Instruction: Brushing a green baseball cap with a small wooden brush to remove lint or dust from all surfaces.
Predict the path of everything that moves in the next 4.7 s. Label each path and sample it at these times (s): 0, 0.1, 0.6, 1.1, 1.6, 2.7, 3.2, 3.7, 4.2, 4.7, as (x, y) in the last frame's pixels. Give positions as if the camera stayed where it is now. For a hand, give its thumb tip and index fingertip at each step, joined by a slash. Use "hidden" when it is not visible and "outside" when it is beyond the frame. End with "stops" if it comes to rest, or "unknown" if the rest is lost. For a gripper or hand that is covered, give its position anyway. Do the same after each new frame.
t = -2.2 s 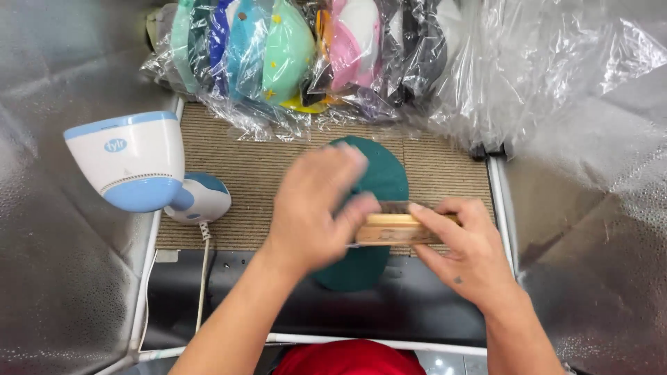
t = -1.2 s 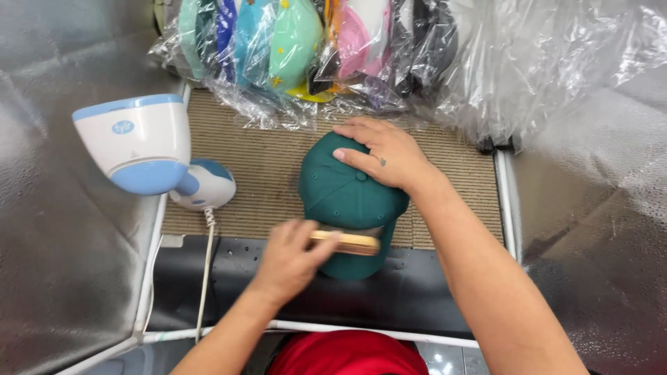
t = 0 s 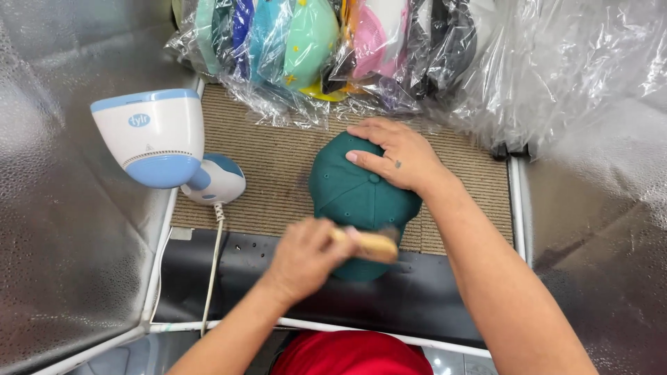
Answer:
small wooden brush: (365, 244) (313, 195) (342, 269) (330, 244) (312, 232) (308, 188) (341, 189) (397, 120) (403, 132) (430, 180)
left hand: (350, 251)/(352, 239) (310, 218)/(290, 188) (335, 289)/(331, 251) (317, 252)/(320, 224) (311, 244)/(296, 213) (306, 204)/(283, 171) (343, 217)/(328, 177) (365, 222)/(342, 192) (365, 212)/(338, 190) (361, 132)/(359, 124)
right hand: (348, 155)/(349, 129) (349, 153)/(351, 129) (349, 154)/(349, 128) (352, 154)/(348, 128) (351, 145)/(349, 129) (373, 122)/(362, 117) (351, 203)/(352, 149) (398, 123)/(397, 110) (404, 131)/(401, 132) (436, 182)/(435, 165)

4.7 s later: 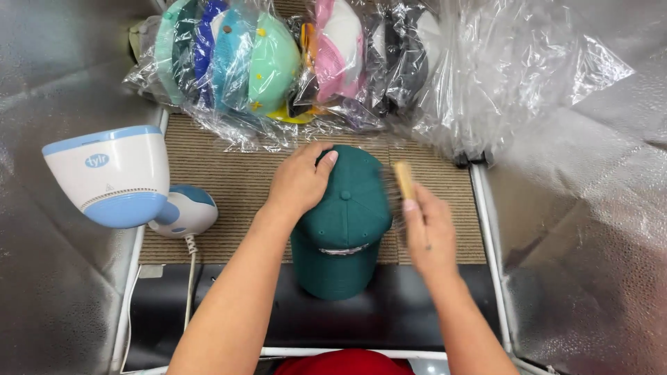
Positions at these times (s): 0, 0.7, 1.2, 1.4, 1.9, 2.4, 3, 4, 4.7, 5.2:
green baseball cap: (341, 221) (341, 221) (341, 221) (341, 221) (341, 221) (341, 221) (341, 221) (350, 220) (349, 216) (352, 210)
small wooden brush: (402, 196) (389, 193) (402, 225) (419, 226) (403, 225) (391, 265) (461, 255) (471, 274) stops
left hand: (334, 153)/(331, 145) (333, 150)/(333, 146) (329, 151)/(332, 145) (330, 152)/(331, 148) (330, 154)/(333, 145) (329, 153)/(331, 144) (329, 156)/(332, 147) (321, 183)/(284, 180) (320, 161)/(305, 157) (328, 168)/(318, 136)
right hand: (409, 197)/(407, 179) (378, 214)/(384, 185) (403, 239)/(419, 210) (423, 233)/(431, 213) (396, 242)/(407, 216) (385, 269)/(394, 265) (465, 263)/(465, 249) (382, 199)/(394, 196) (381, 171)/(379, 165) (378, 176)/(379, 163)

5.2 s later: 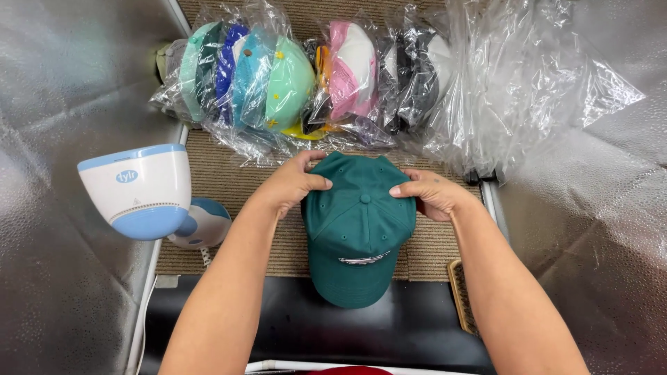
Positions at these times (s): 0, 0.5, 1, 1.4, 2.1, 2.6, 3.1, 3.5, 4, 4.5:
green baseball cap: (357, 227) (355, 230) (454, 223) (376, 280) (320, 254) (342, 249) (351, 256) (363, 248) (351, 261) (353, 265)
small wooden brush: (463, 296) (463, 296) (463, 296) (463, 296) (463, 296) (457, 289) (446, 292) (299, 277) (325, 210) (312, 244)
black dome-topped hat form: hidden (358, 182) (459, 182) (456, 208) stops
left hand: (334, 185)/(325, 154) (324, 211)/(298, 198) (426, 203)/(400, 192) (339, 224)/(350, 218) (272, 286)/(274, 286) (291, 271)/(293, 268) (310, 285)/(305, 266) (322, 293)/(312, 270) stops
right hand: (383, 194)/(384, 181) (398, 209)/(412, 198) (498, 214)/(510, 222) (422, 290)/(415, 234) (416, 243)/(411, 233) (451, 283)/(471, 264) (463, 305)/(487, 238) (329, 295)/(326, 272) (351, 231)/(351, 197) (337, 264)/(336, 231)

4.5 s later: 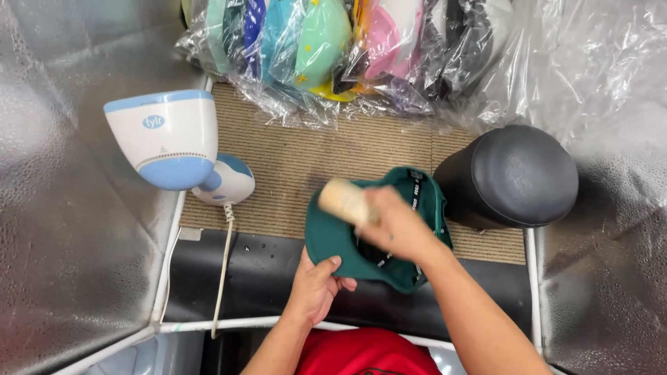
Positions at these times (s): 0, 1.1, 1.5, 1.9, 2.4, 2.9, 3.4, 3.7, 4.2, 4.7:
green baseball cap: (375, 234) (383, 219) (376, 233) (373, 232) (371, 226) (375, 211) (375, 211) (376, 209) (370, 222) (367, 218)
small wooden brush: (350, 204) (333, 246) (350, 188) (362, 183) (369, 180) (337, 225) (332, 217) (333, 234) (352, 173) (363, 168)
left hand: (339, 259)/(330, 237) (343, 259)/(347, 244) (343, 259)/(335, 242) (342, 258)/(334, 241) (340, 257)/(333, 241) (337, 251)/(330, 232) (344, 249)/(334, 228) (344, 250)/(341, 237) (341, 253)/(334, 240) (336, 252)/(330, 240)
right hand: (360, 231)/(361, 198) (346, 265)/(333, 227) (356, 212)/(365, 177) (361, 206)/(374, 171) (368, 202)/(386, 170) (351, 245)/(343, 203) (346, 236)/(341, 193) (346, 246)/(333, 213) (354, 196)/(369, 157) (365, 191)/(382, 161)

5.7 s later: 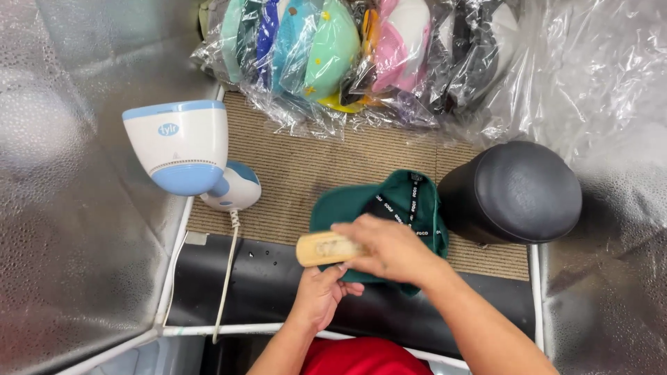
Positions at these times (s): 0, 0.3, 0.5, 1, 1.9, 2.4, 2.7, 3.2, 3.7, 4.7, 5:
green baseball cap: (381, 224) (382, 222) (384, 229) (377, 235) (371, 230) (369, 230) (370, 229) (374, 222) (378, 221) (381, 222) (374, 233)
small wooden brush: (332, 248) (322, 241) (320, 216) (387, 177) (372, 179) (360, 181) (368, 184) (342, 213) (332, 247) (333, 240) (357, 194)
left hand: (346, 264)/(344, 248) (349, 265)/(337, 244) (348, 269)/(339, 249) (345, 267)/(340, 251) (341, 261)/(335, 249) (337, 260)/(333, 242) (339, 262)/(335, 243) (344, 265)/(337, 248) (346, 266)/(341, 245) (344, 268)/(333, 241) (335, 260)/(317, 235)
right hand: (347, 264)/(334, 228) (330, 263)/(324, 218) (323, 246)/(337, 205) (382, 197)/(403, 174) (370, 205)/(388, 173) (363, 206)/(377, 174) (372, 206)/(385, 176) (354, 236)/(353, 196) (348, 263)/(332, 227) (345, 261)/(338, 222) (364, 216)/(369, 182)

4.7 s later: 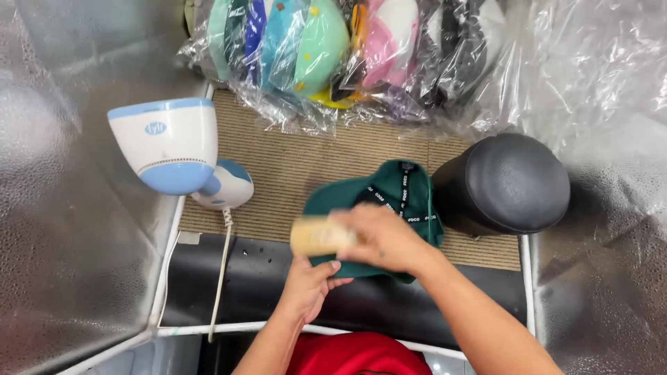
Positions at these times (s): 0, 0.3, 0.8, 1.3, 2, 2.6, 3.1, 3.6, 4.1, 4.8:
green baseball cap: (374, 217) (367, 228) (332, 187) (330, 196) (333, 197) (334, 200) (332, 199) (336, 200) (340, 200) (341, 203)
small wooden brush: (326, 235) (350, 189) (390, 185) (382, 215) (387, 225) (412, 210) (382, 232) (368, 244) (375, 239) (414, 217)
left hand: (338, 263)/(326, 236) (328, 256)/(311, 231) (329, 244)/(321, 226) (327, 235)/(326, 229) (324, 242)/(326, 239) (329, 247)/(323, 230) (331, 244)/(327, 231) (333, 246)/(331, 234) (335, 246)/(334, 235) (332, 250)/(334, 238)
right hand: (339, 257)/(331, 218) (357, 211)/(361, 177) (386, 211)/(407, 176) (376, 241)/(400, 210) (387, 248)/(404, 220) (401, 228)/(426, 208) (384, 258)/(399, 232) (371, 271)/(384, 239) (375, 269)/(391, 239) (403, 242)/(432, 222)

